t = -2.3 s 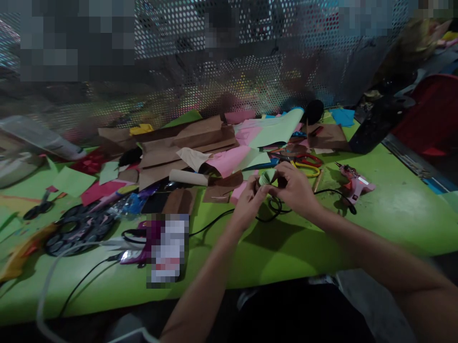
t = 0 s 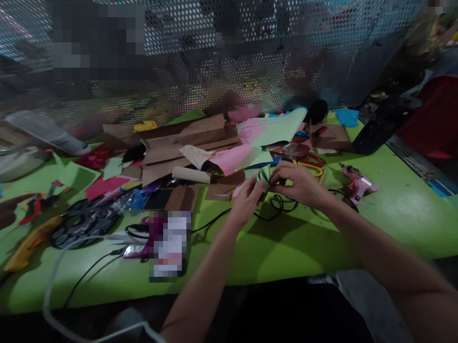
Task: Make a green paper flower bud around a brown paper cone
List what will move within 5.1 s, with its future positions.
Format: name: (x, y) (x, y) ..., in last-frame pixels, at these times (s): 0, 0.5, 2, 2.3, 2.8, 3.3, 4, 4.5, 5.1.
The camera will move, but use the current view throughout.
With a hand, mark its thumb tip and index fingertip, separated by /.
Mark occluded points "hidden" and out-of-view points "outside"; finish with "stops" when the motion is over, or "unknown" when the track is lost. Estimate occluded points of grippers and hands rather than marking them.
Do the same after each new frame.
right hand: (268, 187)/(271, 189) (267, 190)/(272, 187) (272, 182)/(270, 186) (273, 182)/(268, 184) (270, 179)/(270, 178) (270, 181)/(269, 178) (268, 182)/(263, 185) (269, 180)/(266, 178) (268, 181)/(264, 181)

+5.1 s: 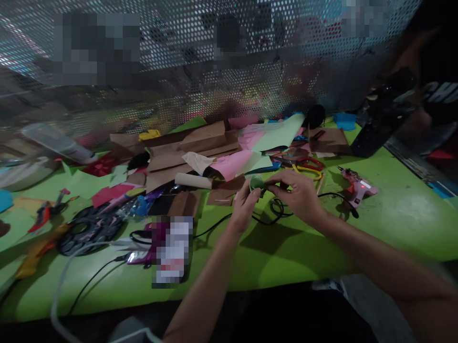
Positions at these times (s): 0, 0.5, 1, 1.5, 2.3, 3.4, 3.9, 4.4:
green paper cone bud: (256, 183) (254, 182) (253, 182) (256, 182) (264, 183) (268, 185) (267, 190) (256, 178)
left hand: (259, 188)/(263, 183) (255, 188)/(261, 184) (256, 186)/(260, 179) (257, 187)/(263, 184) (267, 188)/(268, 185) (275, 190)/(272, 189) (276, 195)/(276, 188) (264, 185)/(263, 189)
right hand: (268, 186)/(264, 185) (266, 187)/(262, 184) (266, 188)/(261, 184) (267, 187)/(268, 185) (272, 181)/(270, 181) (273, 177)/(275, 179) (272, 182)/(271, 182) (268, 191)/(262, 187)

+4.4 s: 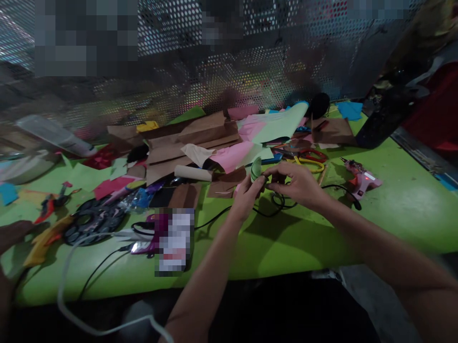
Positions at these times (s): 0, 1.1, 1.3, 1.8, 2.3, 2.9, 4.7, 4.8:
green paper cone bud: (256, 171) (257, 170) (262, 172) (262, 173) (260, 173) (259, 172) (260, 180) (263, 181)
left hand: (264, 177)/(263, 182) (264, 176)/(264, 181) (268, 179)/(267, 179) (267, 182)/(267, 181) (267, 181)/(266, 176) (265, 181)/(265, 178) (268, 186)/(268, 184) (268, 188)/(268, 182)

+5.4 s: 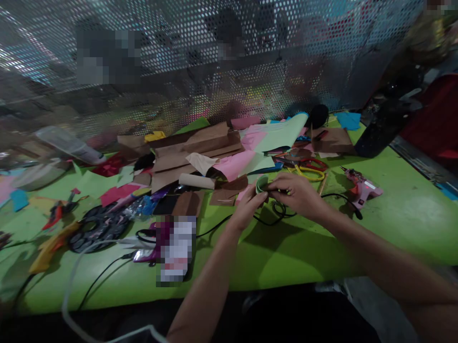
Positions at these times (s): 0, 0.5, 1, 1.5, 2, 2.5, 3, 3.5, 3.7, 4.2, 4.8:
left hand: (268, 193)/(265, 192) (262, 188)/(265, 192) (267, 188)/(269, 186) (268, 189)/(270, 181) (269, 191)/(270, 183) (269, 192)/(270, 183) (269, 189)/(269, 181) (267, 188)/(269, 182) (266, 189)/(270, 184) (266, 191)/(271, 186) (269, 191)/(271, 187)
right hand: (270, 191)/(264, 195) (269, 192)/(269, 196) (271, 192)/(271, 196) (272, 194)/(272, 198) (272, 192)/(274, 197) stops

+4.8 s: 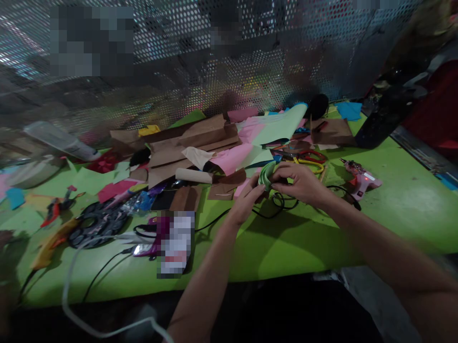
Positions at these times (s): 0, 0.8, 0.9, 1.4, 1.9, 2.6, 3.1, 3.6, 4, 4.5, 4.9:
green paper cone bud: (267, 175) (266, 175) (266, 176) (268, 175) (267, 173) (268, 173) (269, 173) (269, 173) (267, 174) (264, 175) (257, 175)
left hand: (267, 184)/(268, 180) (266, 183)/(267, 179) (266, 182)/(268, 179) (268, 182)/(268, 179) (267, 182)/(269, 179) (267, 181)/(270, 178) (267, 182)/(272, 180) (271, 185)/(270, 182) (268, 188)/(270, 179) (267, 186)/(268, 179) (258, 188)/(259, 175)
right hand: (271, 184)/(272, 188) (271, 185)/(273, 190) (271, 187)/(272, 190) (272, 187)/(276, 192) (269, 187)/(274, 192) (270, 187)/(274, 190) (269, 187)/(275, 191) (272, 185)/(273, 189) (270, 186)/(270, 191) (270, 184)/(270, 187) (272, 180)/(271, 177)

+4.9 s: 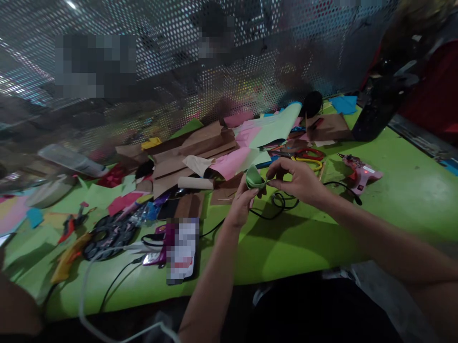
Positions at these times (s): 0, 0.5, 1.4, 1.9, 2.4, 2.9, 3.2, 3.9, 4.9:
green paper cone bud: (254, 178) (256, 185) (266, 182) (269, 189) (269, 196) (271, 192) (276, 220) (277, 212) (267, 183)
brown paper cone: (258, 191) (254, 188) (258, 185) (258, 188) (259, 189) (260, 189) (263, 192) (240, 181) (253, 187)
left hand: (257, 190)/(258, 177) (260, 192)/(257, 181) (266, 192)/(264, 181) (264, 197)/(263, 182) (264, 199)/(266, 184) (267, 197)/(265, 185) (269, 192)/(267, 185) (257, 183)/(247, 175) (274, 191)/(265, 181)
right hand: (269, 182)/(268, 179) (264, 183)/(269, 187) (272, 179)/(277, 186) (273, 181)/(272, 184) (272, 188)/(268, 190) (275, 184)/(260, 174) (268, 186)/(260, 188) (280, 202)/(269, 199) (267, 184)/(271, 181)

